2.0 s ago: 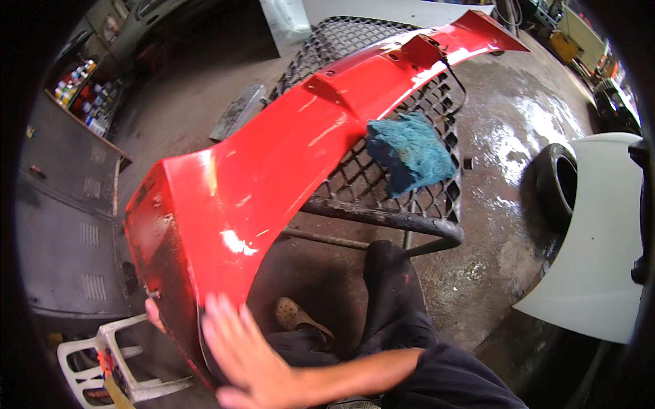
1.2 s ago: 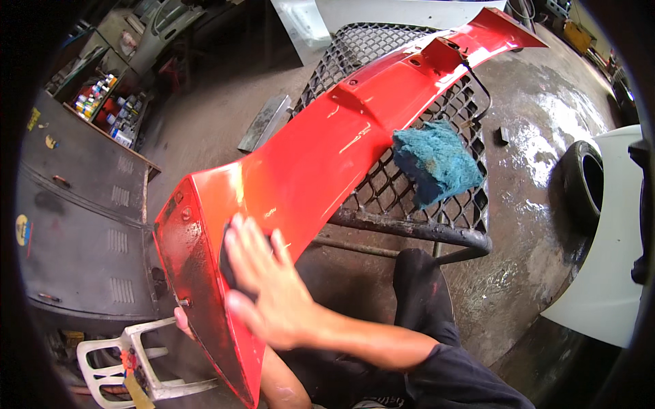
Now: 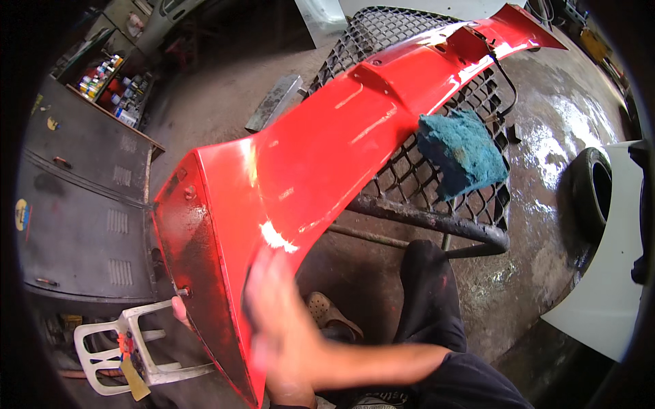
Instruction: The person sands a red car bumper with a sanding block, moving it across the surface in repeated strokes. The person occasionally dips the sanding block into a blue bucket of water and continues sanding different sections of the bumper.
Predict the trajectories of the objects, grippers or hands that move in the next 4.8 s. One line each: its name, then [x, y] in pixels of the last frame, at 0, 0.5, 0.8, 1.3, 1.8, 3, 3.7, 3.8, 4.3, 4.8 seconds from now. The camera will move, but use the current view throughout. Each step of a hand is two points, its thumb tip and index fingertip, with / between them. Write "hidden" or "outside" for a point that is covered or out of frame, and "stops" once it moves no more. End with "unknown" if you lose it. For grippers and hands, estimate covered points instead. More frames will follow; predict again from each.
red car bumper: [338, 131] [337, 131] [338, 131] [338, 131] [340, 126] [329, 133] [348, 120] [357, 120] [340, 123] [335, 123]
dark sanding block: [262, 291] [294, 239] [292, 241] [292, 241] [264, 284] [213, 183] [203, 164] [212, 197] [266, 149] [328, 117]
left hand: [174, 302]/[184, 263] [177, 301]/[184, 265] [178, 304]/[182, 268] [216, 291]/[184, 283] [184, 316]/[177, 276] [175, 324]/[186, 257] [173, 315]/[191, 251] [182, 312]/[197, 246] [192, 304]/[198, 257] [197, 306]/[206, 250]
right hand: [258, 329]/[265, 259] [271, 308]/[272, 243] [277, 290]/[294, 225] [278, 285]/[290, 223] [240, 315]/[259, 241] [193, 213]/[219, 155] [193, 199]/[207, 151] [204, 239]/[210, 171] [263, 152]/[268, 133] [317, 123]/[337, 108]

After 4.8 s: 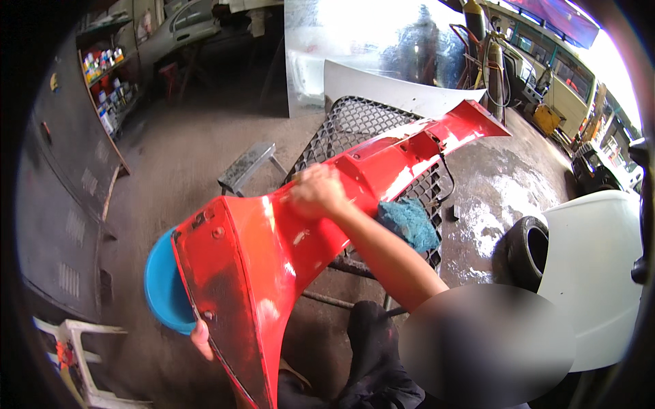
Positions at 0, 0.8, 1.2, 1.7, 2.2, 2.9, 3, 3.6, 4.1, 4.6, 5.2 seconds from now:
red car bumper: [325, 199] [313, 206] [320, 200] [323, 201] [325, 199] [325, 201] [331, 199] [332, 200] [322, 201] stops
dark sanding block: [305, 190] [314, 217] [316, 261] [286, 276] [294, 240] [245, 298] [268, 354] [262, 346] [282, 272] [280, 340] [312, 259]
left hand: [191, 324]/[201, 278] [200, 327]/[212, 280] [199, 331]/[202, 283] [193, 328]/[201, 285] [237, 323]/[209, 305] [191, 309]/[185, 285] [240, 337]/[205, 330] [224, 327]/[192, 321] [177, 329]/[171, 298] [188, 328]/[176, 301] [186, 334]/[175, 307]
right hand: [296, 194]/[312, 184] [305, 231]/[318, 200] [302, 272]/[316, 236] [277, 288]/[292, 246] [273, 263]/[297, 229] [234, 359]/[245, 280] outside/[251, 330] [267, 382]/[242, 320] [264, 316]/[281, 266] [273, 377]/[271, 319] [315, 291]/[311, 254]

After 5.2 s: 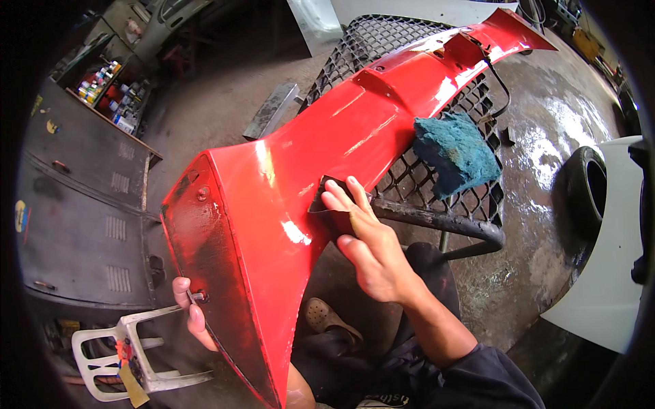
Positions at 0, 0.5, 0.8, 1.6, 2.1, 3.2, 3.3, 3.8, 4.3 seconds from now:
dark sanding block: [332, 207] [267, 267] [287, 313] [255, 237] [284, 321] [236, 168] [235, 172] [239, 210] [262, 261]
left hand: [196, 318]/[181, 290] [213, 332]/[181, 307] [211, 329]/[182, 303] [214, 310]/[190, 283] [221, 318]/[198, 308] [195, 320]/[188, 289] [197, 314]/[191, 284] [218, 310]/[188, 291] [197, 312]/[182, 286]
right hand: [339, 249]/[329, 201] [251, 353]/[257, 264] [263, 375]/[281, 311] [237, 303]/[256, 219] [263, 358]/[258, 281] [210, 198]/[236, 153] [211, 208]/[236, 157] [219, 249]/[232, 182] [233, 295]/[242, 214]

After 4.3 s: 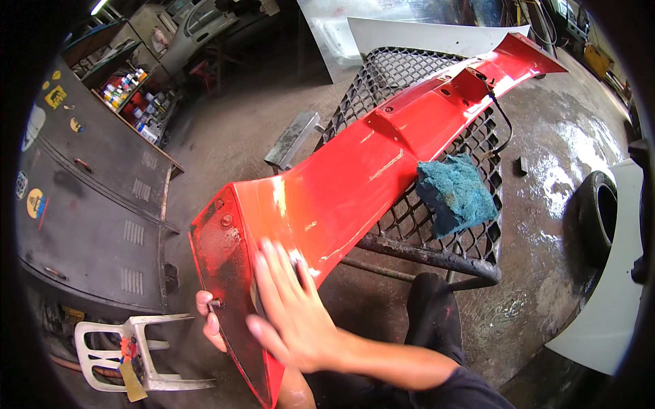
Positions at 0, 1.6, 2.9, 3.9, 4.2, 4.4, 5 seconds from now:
red car bumper: [354, 167] [349, 180] [345, 181] [352, 167] [350, 168] [343, 168] [362, 155]
dark sanding block: [274, 284] [257, 328] [267, 369] [267, 354] [282, 303] [338, 213] [376, 181]
left hand: [212, 322]/[201, 298] [209, 325]/[201, 294] [205, 320]/[194, 289] [204, 322]/[193, 294] [239, 338]/[204, 325] [253, 334]/[216, 332] [243, 344]/[236, 323]
right hand: [247, 311]/[259, 243] [266, 394]/[259, 312] [281, 402]/[256, 338] [260, 380]/[239, 319] [265, 306]/[282, 245] [300, 249]/[320, 202] [344, 216]/[364, 175]

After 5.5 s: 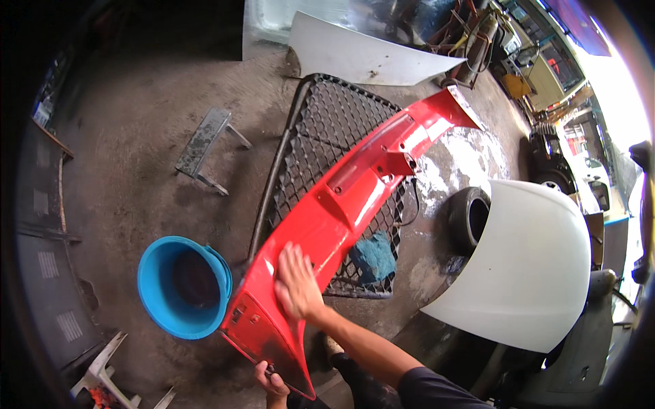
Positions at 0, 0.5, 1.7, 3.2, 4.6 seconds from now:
red car bumper: [325, 217] [325, 222] [346, 195] [356, 197] [353, 198]
dark sanding block: [290, 268] hidden [350, 211] [372, 214] [383, 196]
left hand: [276, 379]/[261, 363] [293, 378]/[282, 367] [318, 257]/[304, 217] [328, 267]/[309, 223] [328, 268]/[309, 223]
right hand: [283, 275]/[290, 245] [284, 232]/[299, 206] [332, 210]/[352, 193] [358, 214]/[380, 207] [361, 195]/[387, 198]

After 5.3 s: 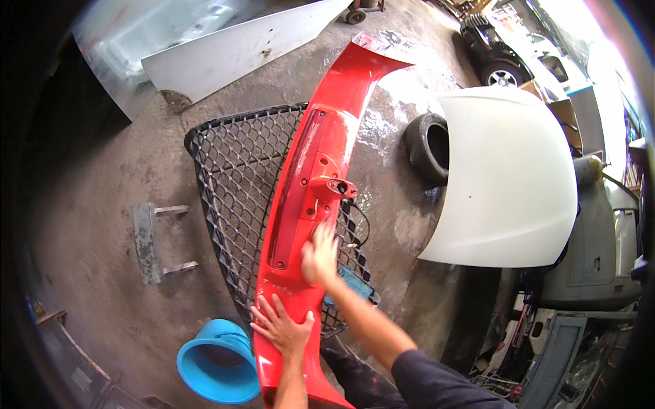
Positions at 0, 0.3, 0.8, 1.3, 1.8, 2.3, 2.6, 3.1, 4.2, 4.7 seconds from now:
red car bumper: [299, 240] [299, 240] [299, 239] [299, 240] [300, 244] [300, 245] [297, 245] hidden [293, 257] [290, 262]
dark sanding block: [321, 239] [328, 225] [308, 284] [305, 285] [312, 301] [308, 330] [309, 349] [310, 326] [303, 296] hidden
right hand: [305, 251]/[323, 226] [310, 249]/[330, 226] [294, 283]/[314, 255] [287, 304]/[307, 279] [298, 319]/[313, 293] [295, 337]/[307, 310] [298, 350]/[308, 323] [297, 344]/[311, 320] [295, 331]/[300, 304] [295, 340]/[292, 314]

